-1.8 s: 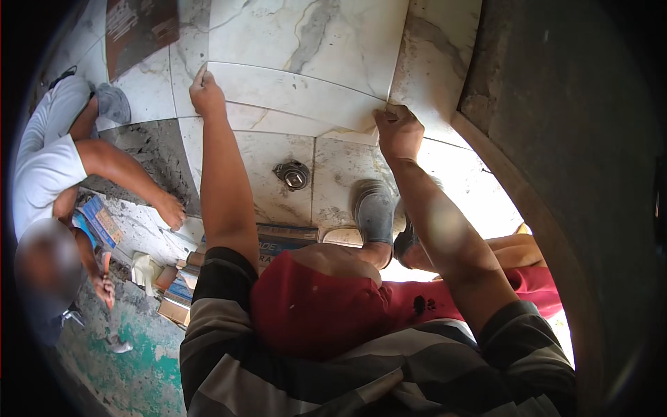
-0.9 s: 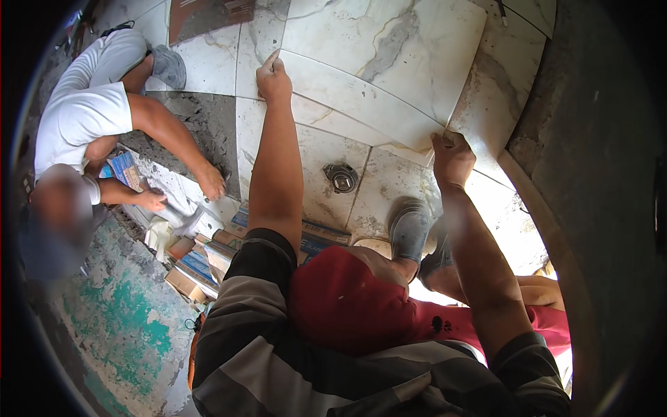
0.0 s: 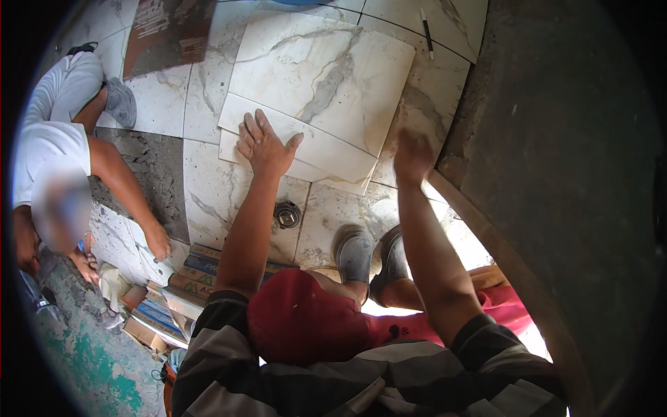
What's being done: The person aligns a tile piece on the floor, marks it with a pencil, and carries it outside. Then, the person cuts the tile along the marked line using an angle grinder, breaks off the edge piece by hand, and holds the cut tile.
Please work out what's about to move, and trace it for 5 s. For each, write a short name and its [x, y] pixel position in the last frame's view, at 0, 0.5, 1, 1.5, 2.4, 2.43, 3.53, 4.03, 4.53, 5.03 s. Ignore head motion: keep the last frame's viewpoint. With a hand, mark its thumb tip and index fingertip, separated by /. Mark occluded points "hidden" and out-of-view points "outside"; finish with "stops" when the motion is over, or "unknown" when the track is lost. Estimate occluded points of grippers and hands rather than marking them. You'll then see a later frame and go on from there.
long narrow white tile strip: [297, 146] [293, 149] [289, 144] [268, 166] [268, 166] [268, 166] [287, 138] [281, 137] stops
black marker pen: [427, 34] [427, 34] [435, 43] [308, 94] [324, 185] [325, 183] [238, 76] [234, 81] stops
right hand: [401, 131]/[409, 135] [431, 50]/[443, 53] [432, 49]/[443, 49] [322, 91]/[318, 86] [351, 147]/[348, 153] [351, 146]/[349, 153] [247, 76]/[249, 69] [244, 78]/[248, 74] [246, 77]/[248, 78] [249, 75]/[250, 76]

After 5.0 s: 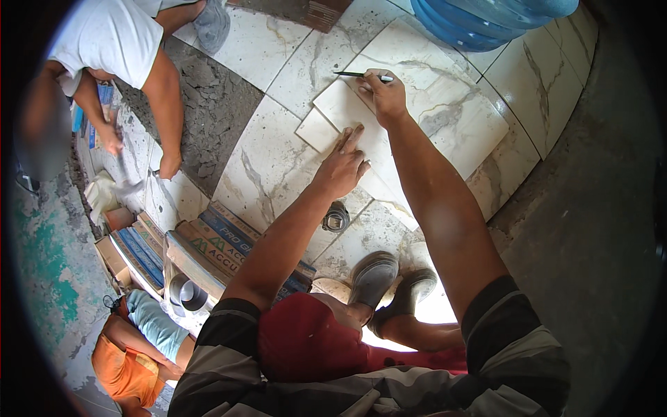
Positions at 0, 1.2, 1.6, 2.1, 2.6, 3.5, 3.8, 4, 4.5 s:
long narrow white tile strip: [372, 144] [391, 160] [391, 162] [386, 158] stops
black marker pen: [363, 75] [441, 214] [437, 212] [436, 213] stops
left hand: [366, 165]/[360, 159] [360, 160]/[354, 155] [360, 157]/[348, 155] [330, 91]/[324, 86] [329, 88]/[324, 78] [332, 91]/[323, 83] [336, 93]/[326, 93] stops
right hand: [368, 73]/[367, 74] [431, 209]/[437, 209] [427, 205]/[431, 206] stops

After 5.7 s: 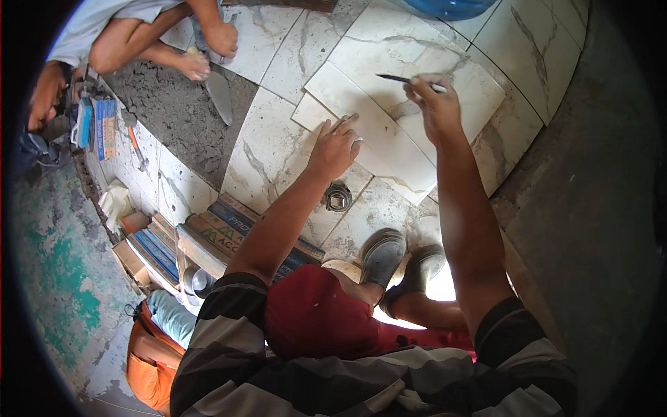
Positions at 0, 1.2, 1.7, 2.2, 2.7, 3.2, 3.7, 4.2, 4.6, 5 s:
black marker pen: [411, 81] [333, 69] [409, 147] [446, 185] [481, 199] [465, 223] [448, 202] [505, 136] [506, 148] [506, 148]
left hand: [358, 143]/[352, 139] [359, 143]/[353, 138] [359, 142]/[351, 140] [359, 142]/[352, 138] [360, 139]/[353, 134] [397, 164]/[392, 154] [399, 179]/[399, 170] [347, 97]/[336, 82] [331, 84]/[315, 67] [320, 78]/[306, 66]
right hand: [417, 80]/[417, 79] [347, 69]/[352, 66] [426, 148]/[429, 145] [457, 180]/[461, 176] [471, 178]/[475, 175] [444, 174]/[450, 174] [435, 183]/[438, 184] [507, 136]/[503, 135] [445, 167]/[447, 168] [441, 173]/[449, 174]

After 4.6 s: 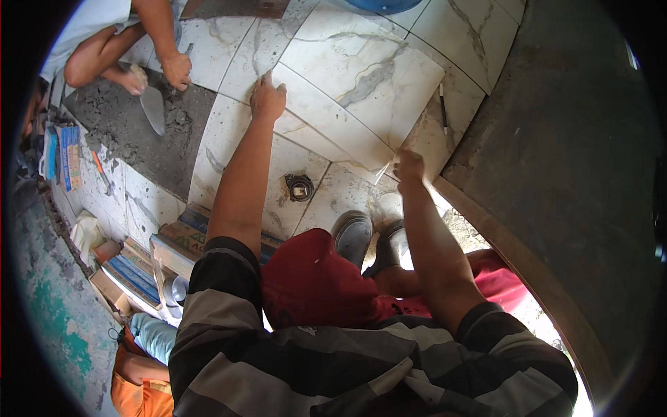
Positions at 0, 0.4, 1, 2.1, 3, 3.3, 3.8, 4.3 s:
large white marble-pattern tile: [350, 92] [350, 92] [350, 92] [346, 99] [336, 137] [342, 284] [398, 362] [454, 359]
long narrow white tile strip: [333, 118] [332, 119] [390, 95] [467, 97] [475, 97] [475, 97] [475, 97] hidden
left hand: [283, 84]/[268, 70] [273, 78]/[260, 69] [288, 68]/[284, 60] [268, 106]/[252, 96] [214, 114]/[206, 137] [197, 313]/[206, 321] outside outside
right hand: [397, 147]/[399, 149] [393, 151]/[402, 153] [408, 161]/[399, 157] [425, 139]/[433, 142] [445, 202]/[426, 217] [472, 344]/[457, 347] [509, 410]/[489, 411] [524, 407]/[504, 400]

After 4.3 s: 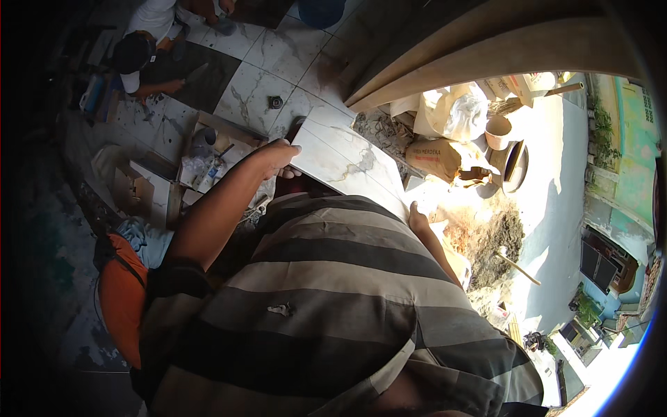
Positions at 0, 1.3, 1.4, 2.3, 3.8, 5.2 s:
large white marble-pattern tile: [349, 162] [415, 258] [417, 257] [436, 239] [414, 202] [413, 201]
left hand: [299, 150]/[301, 159] [422, 221]/[413, 218] [429, 223]/[418, 220] [419, 224]/[412, 219] [421, 174]/[416, 170] [421, 177]/[417, 172]
right hand: [417, 200]/[408, 217] [381, 291]/[367, 286] [376, 292]/[361, 287] [387, 270]/[383, 247] [405, 221]/[403, 222] [396, 236]/[401, 241]

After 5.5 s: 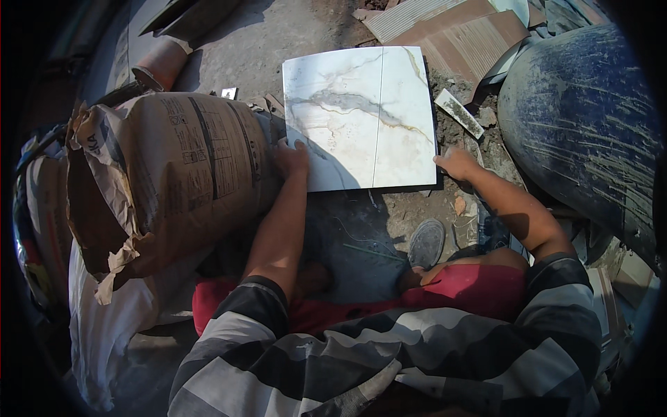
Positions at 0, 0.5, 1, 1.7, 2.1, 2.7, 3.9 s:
angle grinder: [488, 221] [488, 221] [504, 204] [475, 224] [505, 163] [502, 185] [435, 245]
left hand: [297, 140]/[284, 139] [309, 163]/[288, 162] [321, 178]/[297, 172] [337, 135]/[324, 125] [515, 208]/[524, 184] [511, 193]/[495, 139] [494, 193]/[500, 156]
right hand: [436, 159]/[448, 156] [430, 166]/[433, 170] [479, 197]/[494, 193] [476, 221]/[486, 208] [519, 162]/[510, 139] [524, 102]/[539, 93] [477, 127]/[485, 120]

